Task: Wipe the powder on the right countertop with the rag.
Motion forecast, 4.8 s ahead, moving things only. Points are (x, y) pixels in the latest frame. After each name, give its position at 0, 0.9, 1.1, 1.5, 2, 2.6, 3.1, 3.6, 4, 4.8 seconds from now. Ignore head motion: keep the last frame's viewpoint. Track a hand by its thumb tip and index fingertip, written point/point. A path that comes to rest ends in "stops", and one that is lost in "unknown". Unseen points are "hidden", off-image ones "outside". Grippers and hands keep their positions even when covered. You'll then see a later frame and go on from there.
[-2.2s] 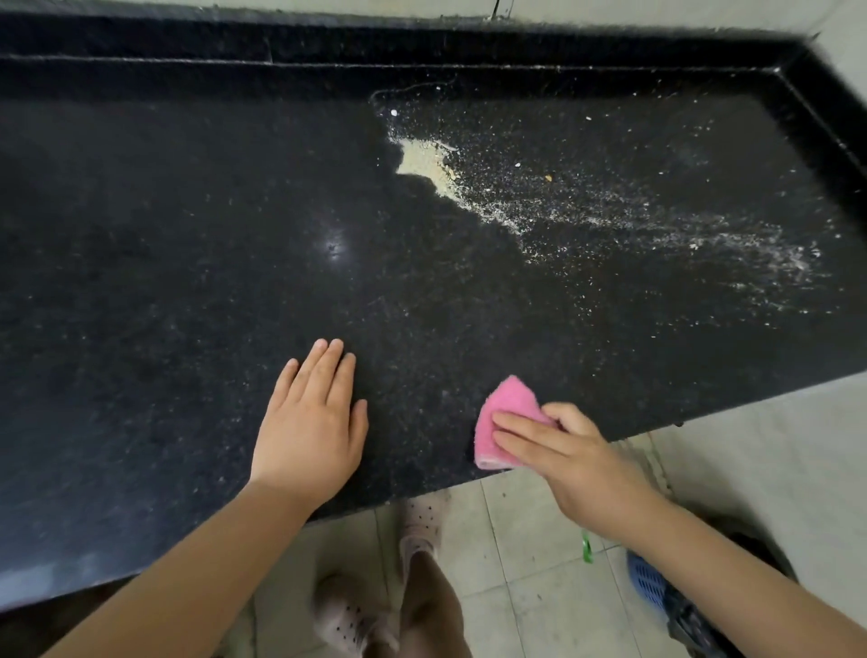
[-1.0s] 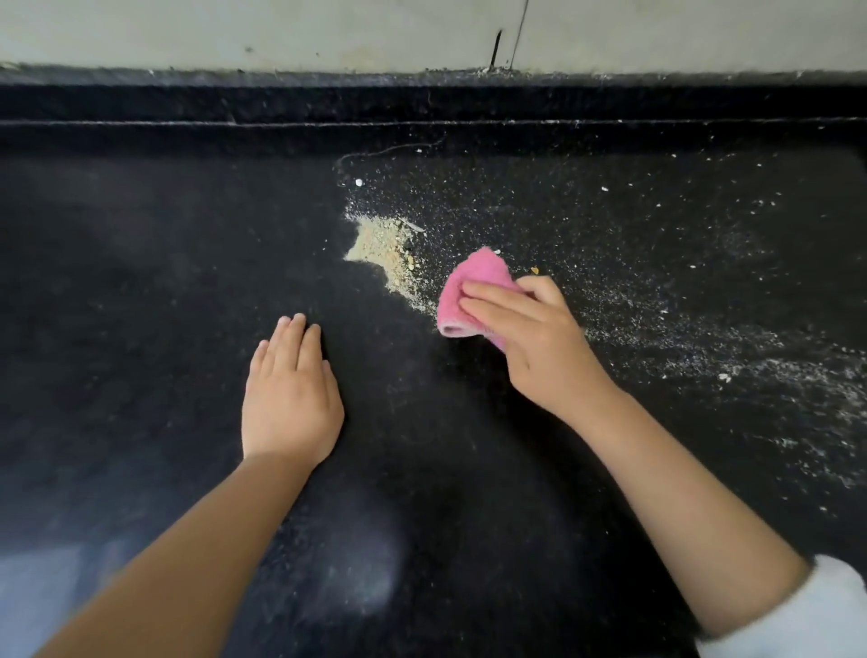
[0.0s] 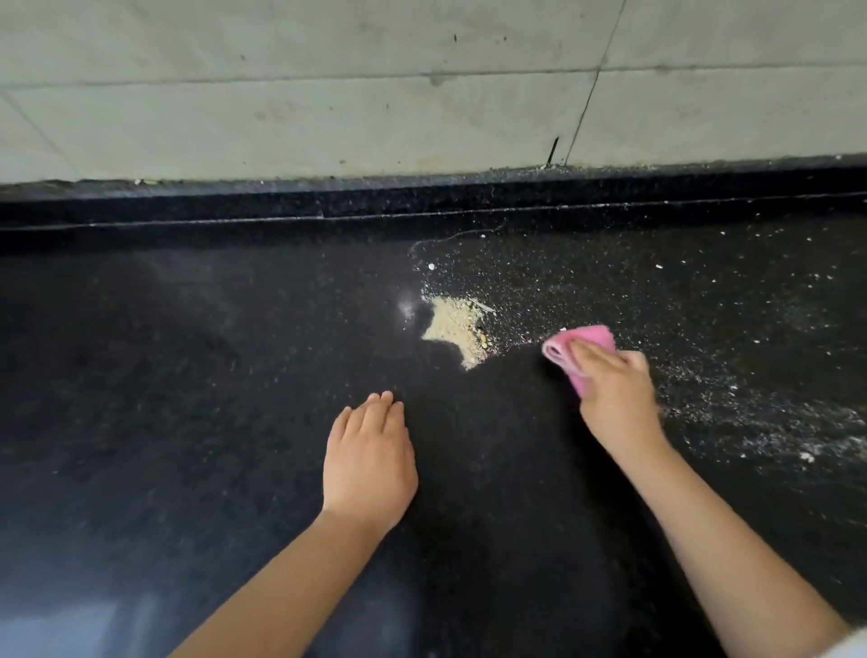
pink rag: (578, 353) (436, 313) (372, 313) (551, 319) (318, 308) (310, 333) (527, 279) (387, 242) (547, 263) (566, 282)
pile of beige powder: (457, 324) (457, 324) (457, 324) (602, 331) (594, 334) stops
left hand: (399, 434)/(392, 432) (306, 303)/(306, 278) (298, 309)/(302, 281) (300, 306)/(303, 276) (235, 311)/(247, 287) (246, 328)/(248, 303) (261, 329)/(255, 321) (344, 269)/(337, 239) (344, 268)/(341, 249) (346, 273)/(339, 249)
right hand: (597, 384)/(571, 347) (448, 339)/(436, 315) (381, 338)/(371, 313) (548, 330)/(546, 322) (324, 332)/(317, 312) (323, 362)/(306, 334) (526, 308)/(519, 281) (400, 251)/(383, 238) (553, 293)/(539, 269) (572, 305)/(563, 294)

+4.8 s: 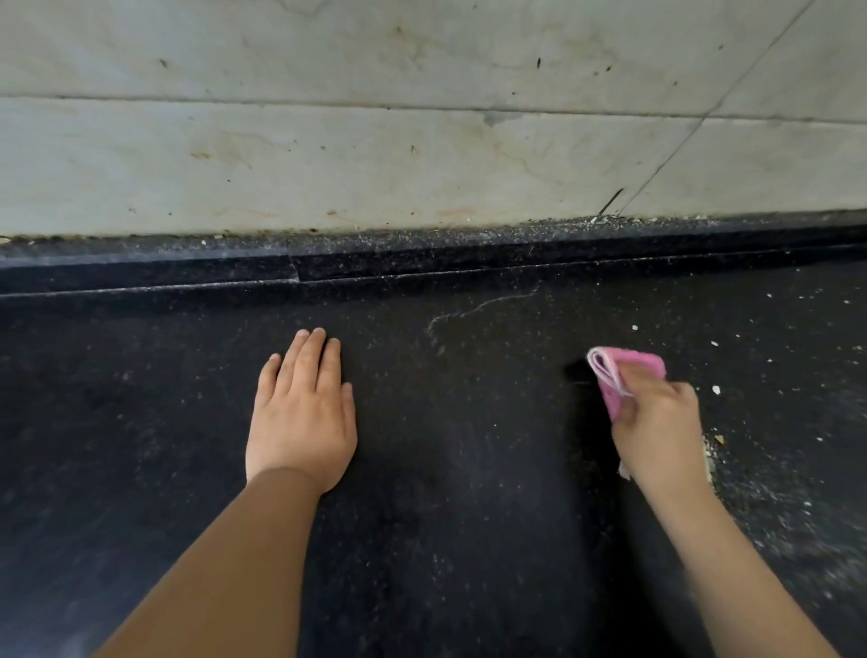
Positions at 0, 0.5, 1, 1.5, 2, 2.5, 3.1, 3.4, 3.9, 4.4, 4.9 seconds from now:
pink rag: (623, 373) (604, 339) (542, 282) (499, 278) (491, 367) (636, 321) (673, 323) (464, 430) (656, 420) (732, 424) (721, 487)
pile of beige powder: (707, 461) (707, 461) (707, 461) (707, 461) (707, 461) (707, 461) (707, 461) (707, 461) (775, 483) (766, 456) (760, 436)
left hand: (344, 373)/(327, 330) (343, 372)/(328, 325) (343, 373)/(326, 327) (344, 372)/(327, 326) (343, 374)/(327, 328) (342, 375)/(326, 329) (342, 373)/(326, 327) (346, 373)/(329, 326) (477, 469)/(474, 412) (496, 481)/(489, 420) (486, 475)/(485, 418)
right hand: (634, 407)/(618, 387) (602, 325)/(600, 338) (556, 295)/(556, 291) (519, 290)/(508, 273) (519, 403)/(480, 377) (644, 342)/(632, 313) (683, 346)/(663, 319) (487, 469)/(458, 436) (670, 453)/(646, 414) (737, 447)/(716, 438) (729, 518)/(701, 489)

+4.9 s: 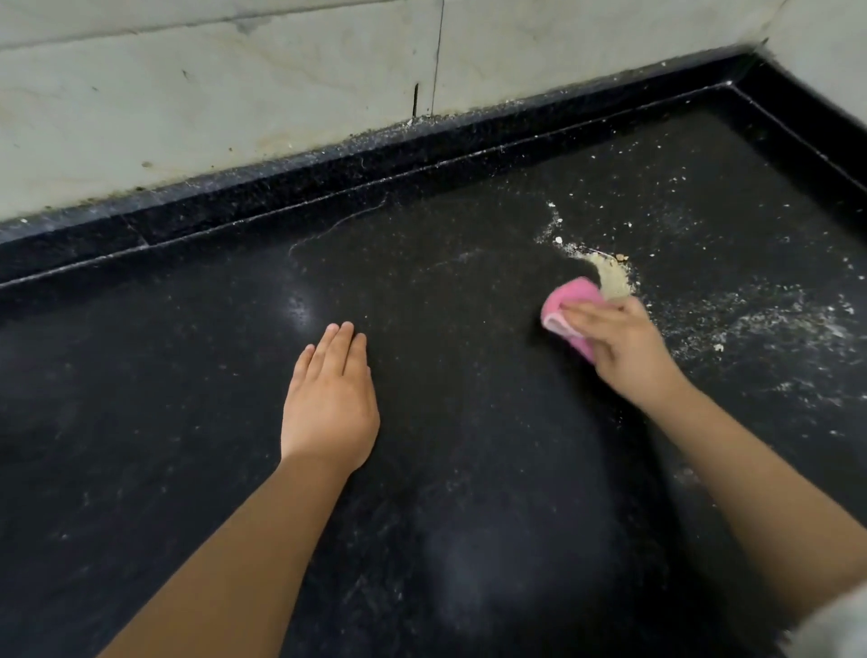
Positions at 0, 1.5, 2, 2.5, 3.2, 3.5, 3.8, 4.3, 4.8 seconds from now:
pink rag: (570, 309) (676, 335) (710, 357) (695, 607) (628, 565) (671, 341) (655, 489) (720, 380) (576, 364)
left hand: (361, 354)/(353, 311) (548, 465)/(497, 418) (559, 468)/(501, 413) (543, 481)/(519, 486) (486, 479)/(456, 453) (495, 485)/(464, 461) (491, 483)/(474, 480) (481, 484)/(474, 484) (445, 471)/(434, 478)
right hand: (577, 328)/(562, 321) (706, 352)/(662, 330) (735, 376)/(690, 358) outside/(701, 637) (679, 606)/(615, 583) (691, 366)/(649, 343) (705, 521)/(644, 496) (749, 405)/(690, 373) (606, 383)/(562, 367)

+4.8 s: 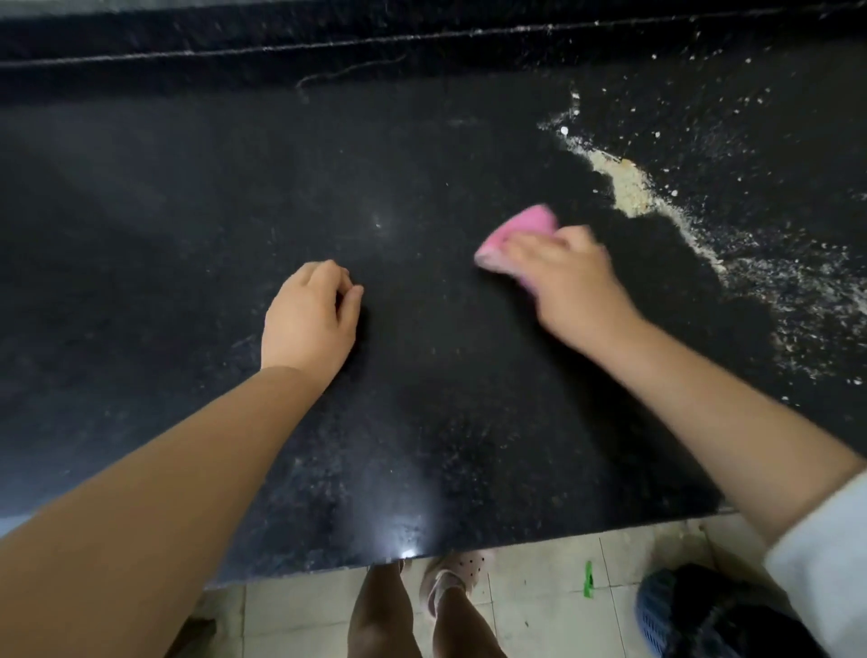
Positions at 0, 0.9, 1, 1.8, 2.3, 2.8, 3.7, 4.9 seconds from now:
pink rag: (515, 240) (502, 128) (382, 125) (458, 160) (749, 45) (734, 21) (703, 11) (608, 23)
left hand: (346, 282)/(339, 289) (235, 175)/(230, 150) (232, 170)/(228, 142) (280, 169)/(281, 174) (476, 122)/(464, 123) (481, 112)/(455, 86) (482, 103)/(457, 74) (489, 95)/(458, 79)
right hand: (535, 263)/(504, 243) (511, 155)/(501, 127) (397, 145)/(379, 125) (477, 175)/(452, 165) (766, 53)/(734, 49) (732, 47)/(716, 29) (717, 5)/(699, 27) (624, 27)/(613, 27)

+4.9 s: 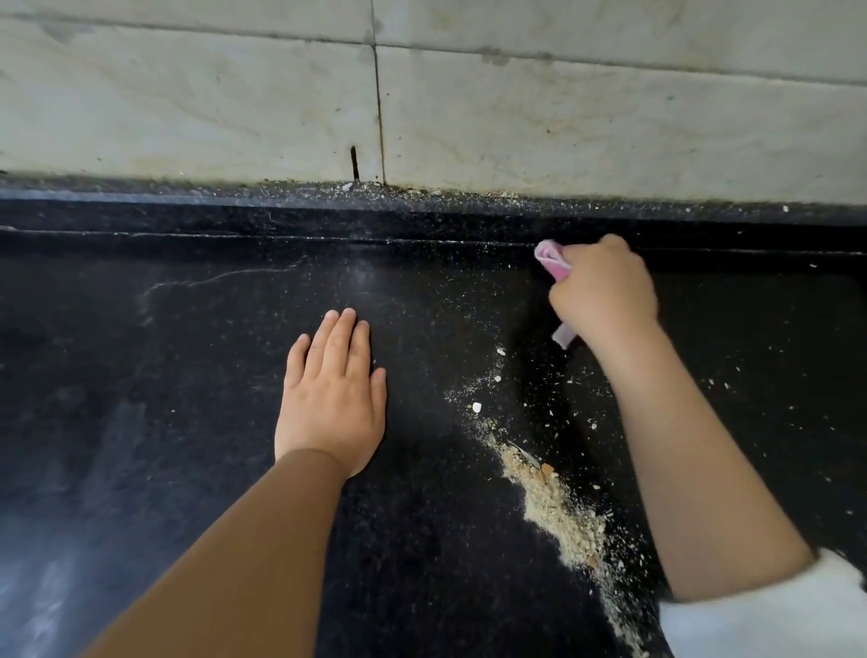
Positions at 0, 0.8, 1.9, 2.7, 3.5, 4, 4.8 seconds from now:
pink rag: (554, 262) (517, 325) (432, 266) (456, 342) (564, 348) (314, 354) (244, 358)
left hand: (380, 361)/(358, 306) (376, 363)/(358, 303) (364, 350)/(339, 299) (361, 351)/(337, 300) (364, 361)/(365, 344) (204, 418)/(187, 443) (113, 431)/(118, 375)
right hand: (570, 277)/(561, 261) (501, 296)/(527, 323) (446, 263)/(430, 262) (481, 346)/(420, 342) (576, 375)/(541, 338) (316, 388)/(304, 329) (251, 380)/(223, 332)

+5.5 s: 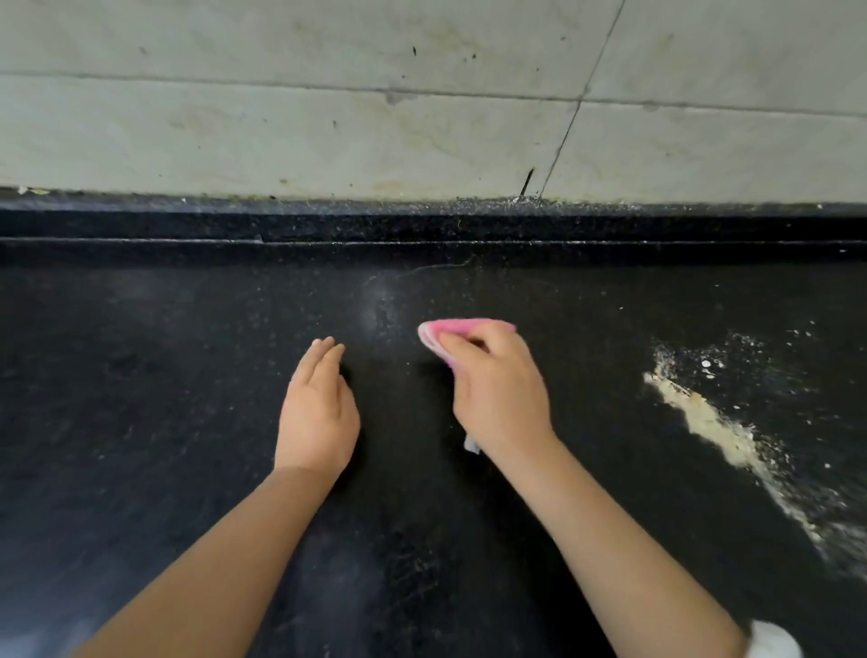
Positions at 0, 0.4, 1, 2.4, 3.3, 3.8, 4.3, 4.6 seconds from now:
pink rag: (455, 336) (568, 338) (607, 360) (632, 493) (818, 541) (849, 624) outside outside
left hand: (333, 373)/(332, 335) (307, 422)/(297, 389) (355, 415)/(344, 374) (557, 506)/(527, 467) (721, 656)/(658, 590) (744, 654)/(663, 574) (736, 653)/(658, 575) (726, 650)/(660, 574)
right hand: (458, 370)/(432, 329) (567, 367)/(553, 321) (618, 376)/(598, 339) (642, 541)/(619, 499) outside/(802, 551) outside/(837, 636) outside outside

